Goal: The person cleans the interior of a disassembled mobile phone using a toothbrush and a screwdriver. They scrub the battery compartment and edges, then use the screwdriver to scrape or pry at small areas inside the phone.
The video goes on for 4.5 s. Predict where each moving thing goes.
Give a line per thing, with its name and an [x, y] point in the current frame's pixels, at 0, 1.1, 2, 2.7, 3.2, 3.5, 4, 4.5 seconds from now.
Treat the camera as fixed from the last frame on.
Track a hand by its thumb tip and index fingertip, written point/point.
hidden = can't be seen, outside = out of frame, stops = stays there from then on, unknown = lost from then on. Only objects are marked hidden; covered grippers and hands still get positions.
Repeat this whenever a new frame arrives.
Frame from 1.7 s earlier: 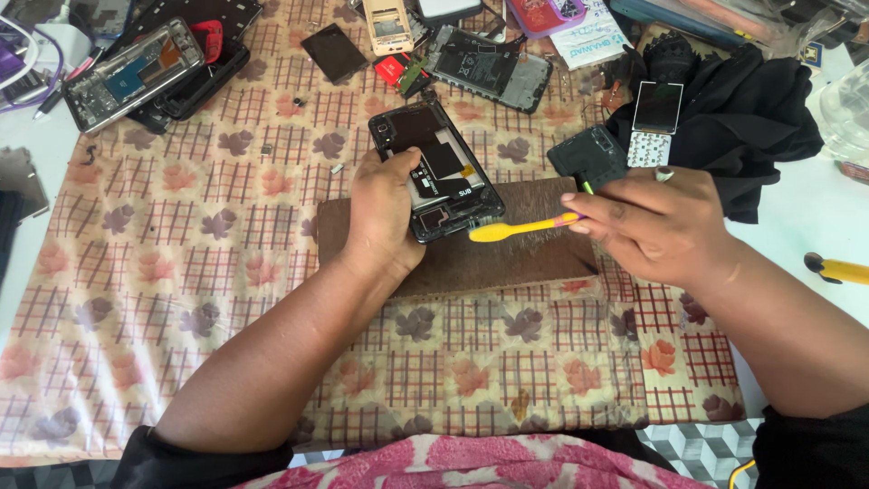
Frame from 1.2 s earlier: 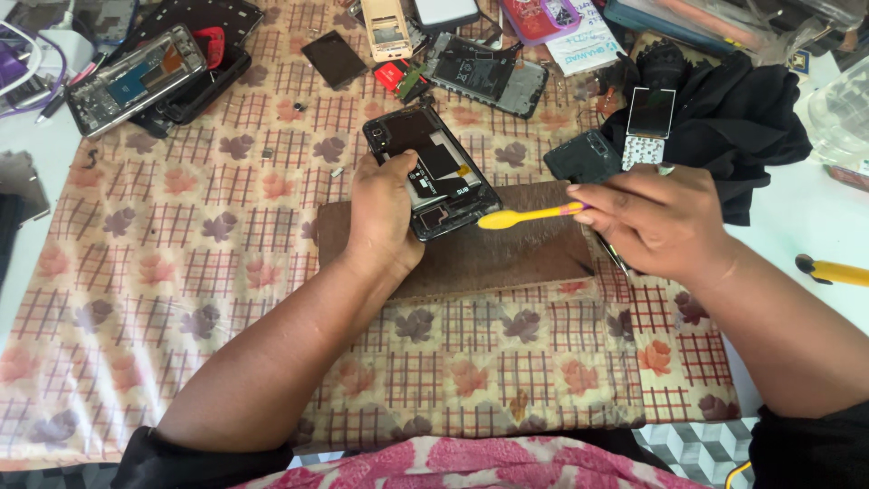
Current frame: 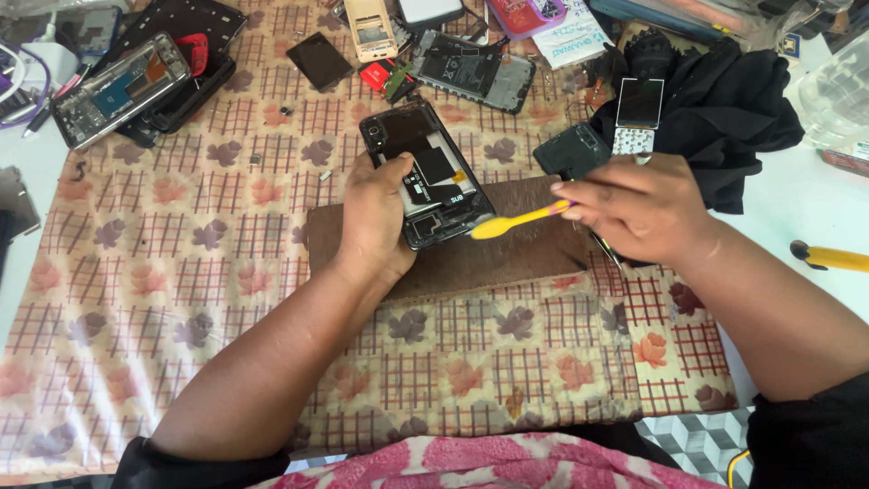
black smartphone with exposed interior: [425, 174] [436, 177] [480, 210] [488, 200] [490, 212] [490, 205] [487, 204] [478, 193]
yellow and purple toothbrush: [561, 206] [525, 235] [552, 168] [539, 177] [562, 150] [561, 155] [551, 166] [576, 135]
left hand: [407, 157]/[408, 140] [424, 160]/[416, 136] [425, 151]/[491, 170] [493, 224]/[489, 204] [495, 228]/[493, 210] [494, 227]/[494, 205] [491, 222]/[492, 199] [486, 214]/[485, 186]
right hand: [563, 212]/[553, 189] [541, 245]/[527, 223] [563, 181]/[560, 156] [580, 188]/[547, 175] [585, 170]/[568, 152] [589, 161]/[582, 160] [591, 170]/[570, 157] [605, 154]/[587, 135]

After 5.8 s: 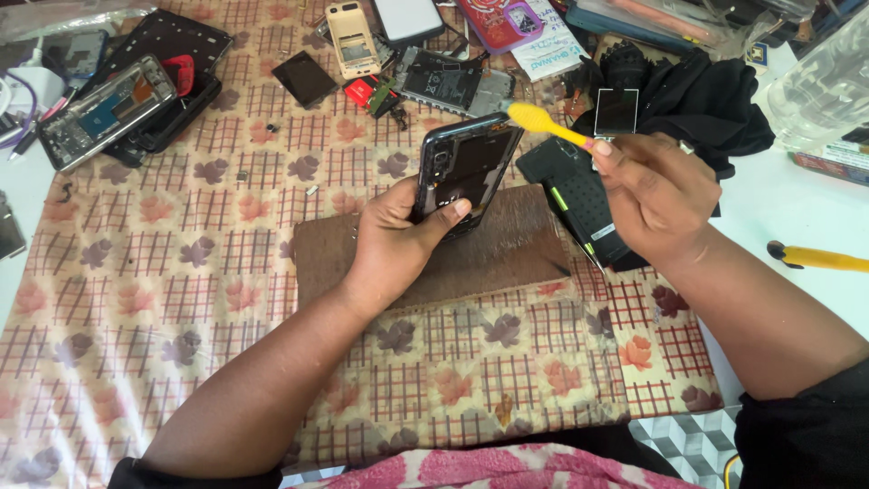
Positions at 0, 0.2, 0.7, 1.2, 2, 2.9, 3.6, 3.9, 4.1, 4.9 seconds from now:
black smartphone with exposed interior: [464, 174] [467, 175] [446, 174] [423, 166] [394, 155] [460, 210] [464, 229] [461, 226] [456, 224] [453, 245]
yellow and purple toothbrush: [595, 145] [555, 160] [593, 119] [545, 166] [521, 192] [576, 126] [564, 130] [548, 123] [550, 122] [534, 85]
left hand: [463, 208]/[461, 192] [465, 210]/[463, 192] [455, 200]/[453, 178] [435, 186]/[432, 161] [404, 166]/[401, 138] [457, 190]/[462, 196] [442, 190]/[455, 189] [449, 212]/[437, 194] [447, 216]/[431, 196] [450, 246]/[414, 181]
right hand: [595, 153]/[596, 138] [569, 172]/[564, 158] [608, 136]/[598, 117] [565, 176]/[553, 161] [544, 202]/[527, 185] [588, 147]/[590, 127] [568, 147]/[574, 123] [557, 141]/[561, 122] [556, 139]/[563, 121] [547, 98]/[546, 84]

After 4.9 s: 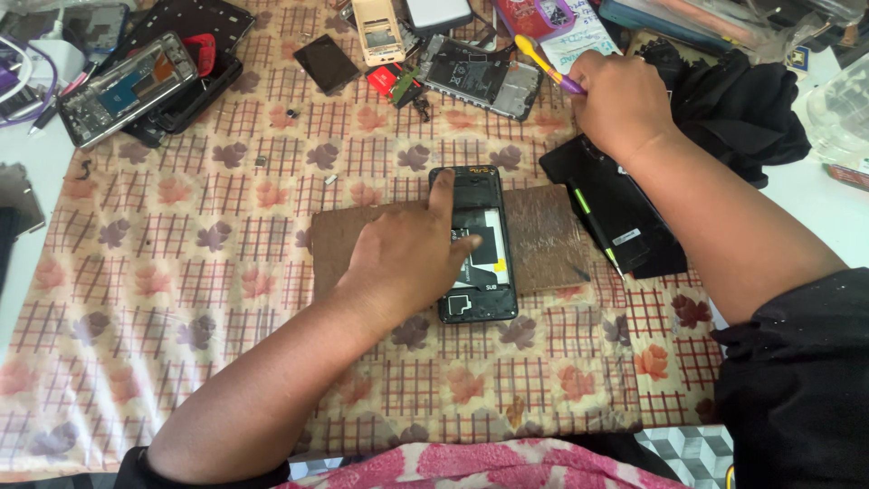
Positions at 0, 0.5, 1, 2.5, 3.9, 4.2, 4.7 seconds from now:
black and green precision screwdriver: [595, 225] [595, 225] [597, 232] [391, 148] [440, 119] [465, 121] [468, 125]
left hand: [470, 245]/[436, 175] [497, 341]/[516, 222] [464, 317]/[500, 253] [490, 350]/[507, 315] [487, 352]/[504, 315] stops
right hand: [576, 95]/[577, 80] [569, 98]/[572, 96] [586, 217]/[584, 181] [406, 176]/[413, 106] [456, 129]/[481, 64] [480, 117]/[502, 64] [480, 121]/[504, 69]

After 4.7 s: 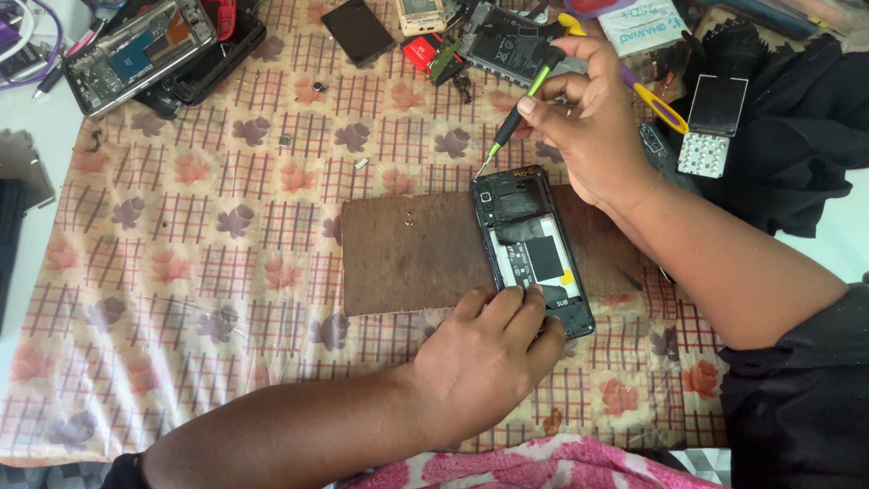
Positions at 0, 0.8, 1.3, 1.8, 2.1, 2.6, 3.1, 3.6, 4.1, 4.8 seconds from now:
black and green precision screwdriver: [519, 111] [519, 113] [519, 113] [520, 116] [520, 117] [522, 119] [517, 133] [512, 137] [508, 141] [492, 143]
right hand: [527, 106]/[556, 47] [526, 110]/[553, 52] [528, 112]/[555, 54] [529, 114]/[554, 61] [531, 112]/[557, 64] [527, 119]/[565, 55] [521, 146]/[560, 88] [517, 151]/[550, 91] [516, 154]/[548, 100] [509, 146]/[515, 101]

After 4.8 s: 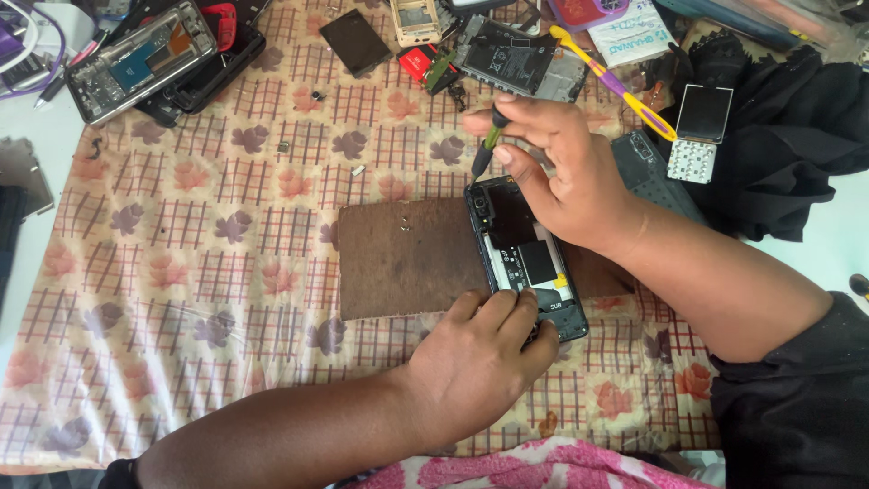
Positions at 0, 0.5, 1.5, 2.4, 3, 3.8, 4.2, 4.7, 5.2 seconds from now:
black and green precision screwdriver: [486, 147] [486, 145] [486, 139] [487, 136] [470, 159] [469, 156] [475, 145] [484, 138] [466, 175]
right hand: [503, 151]/[509, 106] [485, 156]/[500, 114] [479, 160]/[496, 102] [478, 166]/[500, 98] [471, 176]/[465, 127] [472, 177]/[469, 124] [481, 158]/[479, 105] [483, 162]/[495, 96] [470, 183]/[466, 147]

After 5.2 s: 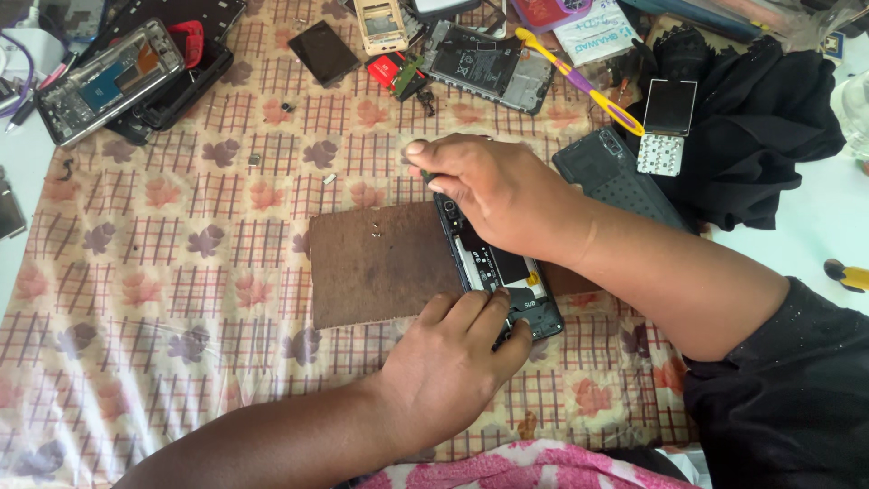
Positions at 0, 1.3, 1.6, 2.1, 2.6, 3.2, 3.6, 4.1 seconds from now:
black and green precision screwdriver: [429, 178] [417, 184] [404, 197] [400, 206] [429, 157] [536, 112] [550, 116] [562, 113]
right hand: [435, 186]/[425, 151] [425, 201]/[447, 142] [414, 214]/[424, 166] [414, 221]/[408, 173] [438, 170]/[467, 116] [545, 112]/[595, 64] [559, 117]/[610, 76] [570, 110]/[620, 68]

